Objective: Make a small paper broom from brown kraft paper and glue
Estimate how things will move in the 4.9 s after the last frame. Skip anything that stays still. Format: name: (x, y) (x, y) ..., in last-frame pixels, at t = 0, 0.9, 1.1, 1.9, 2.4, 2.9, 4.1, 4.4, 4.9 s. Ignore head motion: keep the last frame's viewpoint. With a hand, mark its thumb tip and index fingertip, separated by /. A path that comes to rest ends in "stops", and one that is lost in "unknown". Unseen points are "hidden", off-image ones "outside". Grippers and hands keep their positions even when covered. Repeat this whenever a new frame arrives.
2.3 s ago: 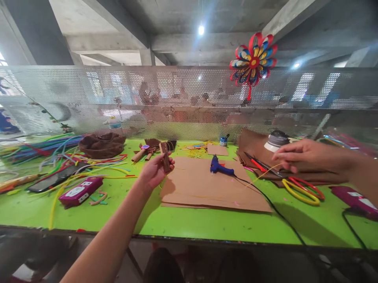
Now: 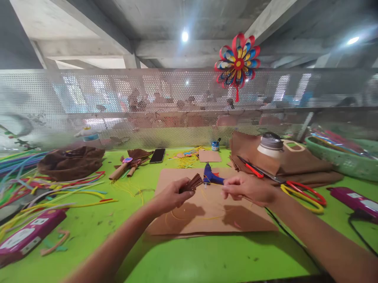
folded brown paper bundle: (190, 186) (201, 198) (191, 187) (196, 195) (206, 202) (207, 203) (168, 170) (164, 173) (158, 169)
thin yellow string: (204, 216) (261, 176) (246, 164) (219, 185) (230, 201) (234, 202) (194, 219) (175, 210) (169, 213)
left hand: (196, 192)/(194, 194) (202, 203)/(198, 210) (193, 192)/(187, 200) (195, 200)/(189, 207) (205, 208)/(198, 214) (204, 208)/(199, 213) (174, 167)/(176, 170) (172, 167)/(168, 170) (167, 168)/(163, 169)
right hand: (222, 184)/(225, 196) (278, 144)/(281, 154) (278, 143)/(276, 157) (230, 180)/(233, 189) (242, 163)/(253, 177) (249, 163)/(259, 177) (211, 179)/(208, 181) (176, 213)/(175, 224) (172, 252)/(171, 270)

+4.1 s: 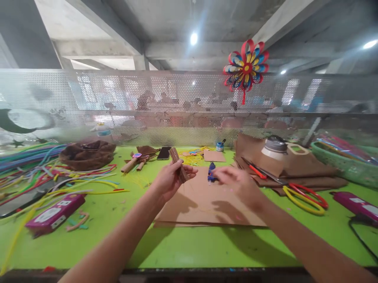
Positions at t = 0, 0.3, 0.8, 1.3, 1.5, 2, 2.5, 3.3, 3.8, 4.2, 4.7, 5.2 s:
folded brown paper bundle: (178, 164) (173, 166) (168, 163) (185, 177) (170, 182) (182, 174) (171, 193) (141, 157) (141, 160) (146, 170) (148, 170) (157, 177)
thin yellow string: (201, 208) (183, 199) (178, 201) (199, 164) (200, 227) (217, 152) (251, 149) (162, 160) (154, 193) (162, 196) (169, 230) (179, 212)
left hand: (183, 162)/(185, 164) (181, 161)/(178, 164) (176, 162)/(173, 163) (184, 190)/(186, 196) (171, 193)/(176, 191) (178, 187)/(188, 190) (167, 203)/(173, 204) (149, 148)/(155, 152) (148, 152)/(148, 154) (150, 159)/(152, 161) (155, 165)/(153, 165) (159, 169)/(161, 170)
right hand: (217, 174)/(214, 176) (185, 201)/(184, 212) (182, 232)/(180, 248) (202, 153)/(185, 156) (207, 189)/(202, 203) (240, 139)/(243, 160) (270, 114)/(280, 132) (187, 162)/(184, 169) (159, 188)/(160, 194) (157, 195)/(162, 208) (178, 237)/(185, 254) (207, 185)/(202, 181)

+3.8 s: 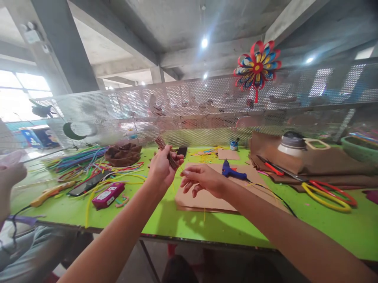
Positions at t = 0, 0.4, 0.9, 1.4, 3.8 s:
folded brown paper bundle: (167, 153) (170, 161) (170, 163) (178, 167) (146, 163)
thin yellow string: (177, 177) (183, 180) (189, 207) (196, 193) (155, 224)
left hand: (171, 147)/(171, 148) (173, 153)/(174, 154) (175, 159)/(174, 158) (180, 161)/(181, 162) (127, 179)/(137, 173)
right hand: (181, 173)/(182, 179) (179, 179)/(183, 189) (196, 209)/(203, 223) (218, 173)/(214, 170) (173, 159)/(178, 170)

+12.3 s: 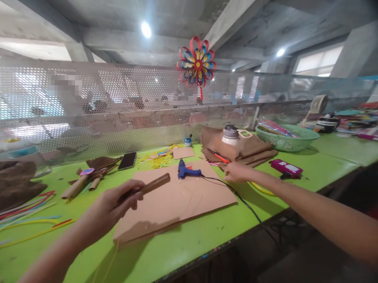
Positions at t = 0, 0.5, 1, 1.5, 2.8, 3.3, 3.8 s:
folded brown paper bundle: (149, 187) (171, 192) (172, 198) (174, 196) (165, 208) (169, 205) (171, 203)
thin yellow string: (187, 186) (204, 202) (207, 220) (205, 215) (201, 198) (148, 245) (147, 246)
left hand: (141, 196)/(144, 190) (166, 195)/(168, 196) (167, 200)/(170, 200) (169, 198)/(172, 199) (161, 210)/(163, 211) (164, 208)/(162, 211) (165, 206)/(165, 208)
right hand: (224, 177)/(226, 178) (224, 164)/(225, 165) (194, 142)/(195, 139) (178, 200)/(172, 192) (223, 182)/(220, 185) (177, 201)/(176, 203) (176, 207)/(173, 199)

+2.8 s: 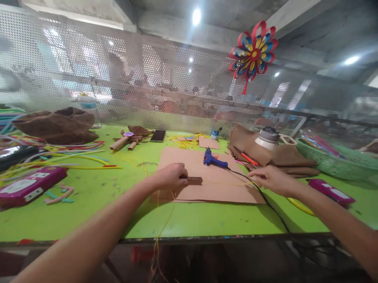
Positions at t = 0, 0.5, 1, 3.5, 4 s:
folded brown paper bundle: (189, 181) (193, 179) (195, 178) (193, 179) (190, 171)
thin yellow string: (224, 183) (171, 204) (171, 204) (222, 180) (163, 213)
small kraft paper square: (209, 143) (209, 143) (209, 143) (226, 123) (210, 208)
left hand: (186, 181)/(186, 182) (189, 180)/(186, 182) (190, 179)/(188, 181) (197, 177)/(191, 182) (191, 172)/(189, 173)
right hand: (251, 177)/(246, 179) (202, 178)/(200, 180) (200, 183)/(197, 176) (230, 124)/(227, 129) (231, 209)/(219, 207)

